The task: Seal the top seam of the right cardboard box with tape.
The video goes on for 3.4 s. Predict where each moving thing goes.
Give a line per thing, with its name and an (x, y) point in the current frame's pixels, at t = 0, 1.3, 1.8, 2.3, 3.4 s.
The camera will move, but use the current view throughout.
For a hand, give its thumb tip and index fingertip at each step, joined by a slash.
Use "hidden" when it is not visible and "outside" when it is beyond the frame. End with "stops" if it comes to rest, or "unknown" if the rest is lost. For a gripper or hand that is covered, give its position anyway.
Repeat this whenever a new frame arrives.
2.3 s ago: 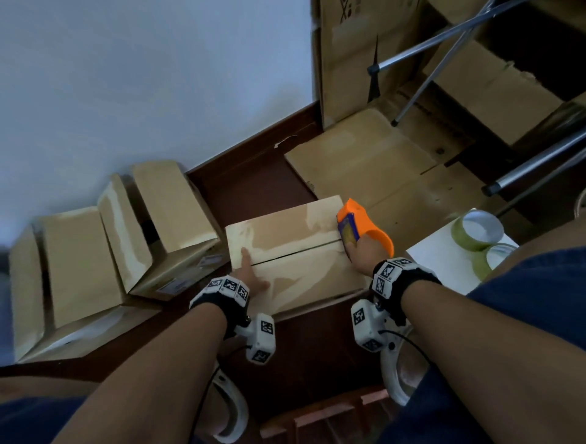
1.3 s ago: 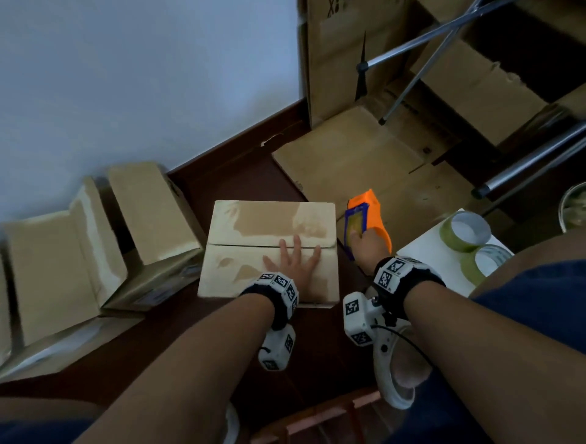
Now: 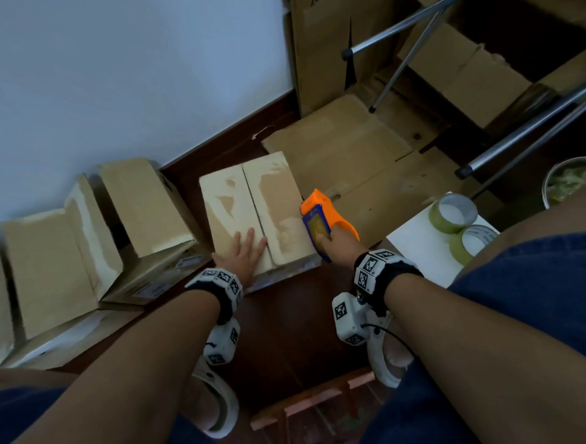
cardboard box with pale torn patches: (258, 218) (250, 205) stops
orange and blue tape dispenser: (324, 221) (266, 279) (267, 274) (274, 271) (262, 255)
left hand: (255, 278)/(263, 237) (231, 257)/(241, 271) (234, 267)/(236, 270) (181, 259)/(188, 262) (212, 273)/(209, 261)
right hand: (319, 236)/(328, 243) (255, 277)/(283, 282) (254, 274)/(286, 275) (265, 274)/(297, 268) (270, 251)/(282, 252)

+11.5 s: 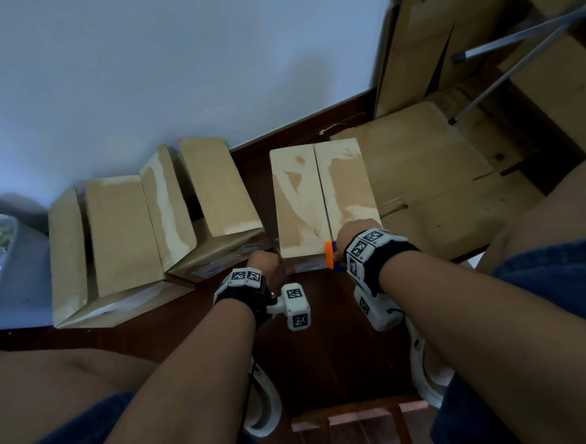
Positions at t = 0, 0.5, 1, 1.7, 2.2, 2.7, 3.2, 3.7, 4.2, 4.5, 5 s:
orange and blue tape dispenser: hidden hidden (334, 256) (335, 256) (334, 256) (335, 256) (345, 255) (355, 256) (381, 255) (429, 248) (427, 246)
left hand: (279, 263)/(278, 259) (278, 262)/(285, 259) (279, 251)/(285, 254) (285, 247)/(281, 253) (284, 258)/(278, 256) (296, 258)/(293, 252) (317, 253)/(315, 242) (317, 251)/(312, 247) (320, 253)/(312, 242) stops

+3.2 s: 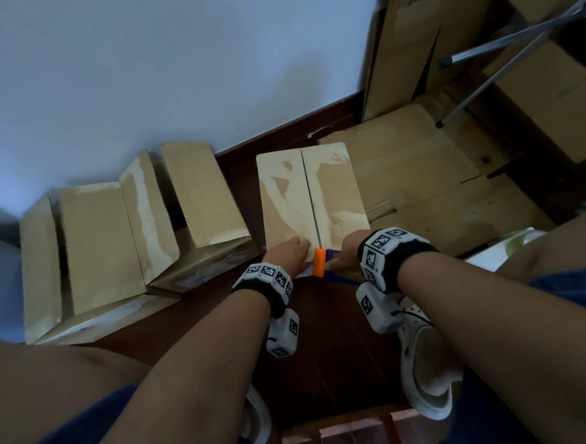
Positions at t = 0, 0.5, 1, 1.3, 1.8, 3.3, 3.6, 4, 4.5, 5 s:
cardboard box with pale torn patches: (310, 204) (310, 204) (310, 204) (310, 204) (310, 204) (302, 196) (303, 193) (303, 193) (303, 193) (313, 204)
orange and blue tape dispenser: (333, 265) (343, 265) (368, 263) (416, 255) (414, 253) (382, 228) (382, 226) (384, 224) (383, 201) (381, 179)
left hand: (306, 261)/(303, 249) (305, 259)/(301, 254) (309, 260)/(300, 249) (310, 262)/(300, 252) (311, 263)/(298, 254) (308, 254)/(300, 248) (320, 252)/(304, 239) (329, 248)/(337, 208) (330, 249)/(341, 211) (342, 260)/(344, 226)
right hand: (324, 262)/(353, 260) (340, 272)/(368, 263) (376, 270)/(383, 258) (429, 262)/(442, 254) (414, 266)/(444, 261) (374, 236)/(398, 230) (380, 233)/(401, 228) (383, 225)/(403, 224) unknown

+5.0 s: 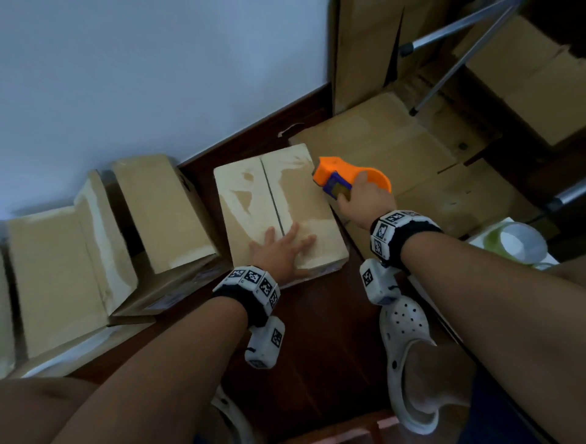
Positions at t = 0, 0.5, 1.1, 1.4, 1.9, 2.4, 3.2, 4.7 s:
orange and blue tape dispenser: (349, 180) (273, 213) stops
left hand: (313, 271)/(313, 234) (228, 257)/(236, 253) (265, 293)/(264, 287) (262, 293)/(265, 286) (264, 291)/(263, 284) (264, 286)/(262, 282) (268, 288)/(260, 281) (307, 278)/(299, 271)
right hand: (344, 193)/(363, 182) (274, 227)/(285, 220) (301, 276)/(280, 276) (292, 274)/(275, 271) (325, 250)/(315, 252) (288, 279)/(285, 265) (327, 271)/(328, 258) (343, 247)/(347, 254)

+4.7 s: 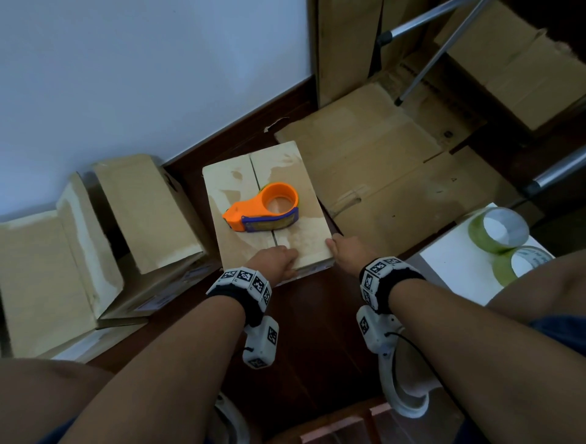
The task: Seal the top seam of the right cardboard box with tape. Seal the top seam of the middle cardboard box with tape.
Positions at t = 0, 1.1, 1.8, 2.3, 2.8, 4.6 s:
cardboard box with pale torn patches: (267, 211) (267, 211) (267, 211) (267, 211) (264, 218) (250, 167)
left hand: (295, 272)/(287, 265) (295, 271)/(287, 265) (302, 271)/(287, 264) (310, 264)/(301, 250) (255, 263)/(250, 246) (159, 269)/(155, 254)
right hand: (330, 240)/(335, 246) (334, 238)/(328, 259) (329, 235)/(336, 258) (331, 241)/(337, 260) (295, 196)/(286, 187) (250, 224)/(267, 240)

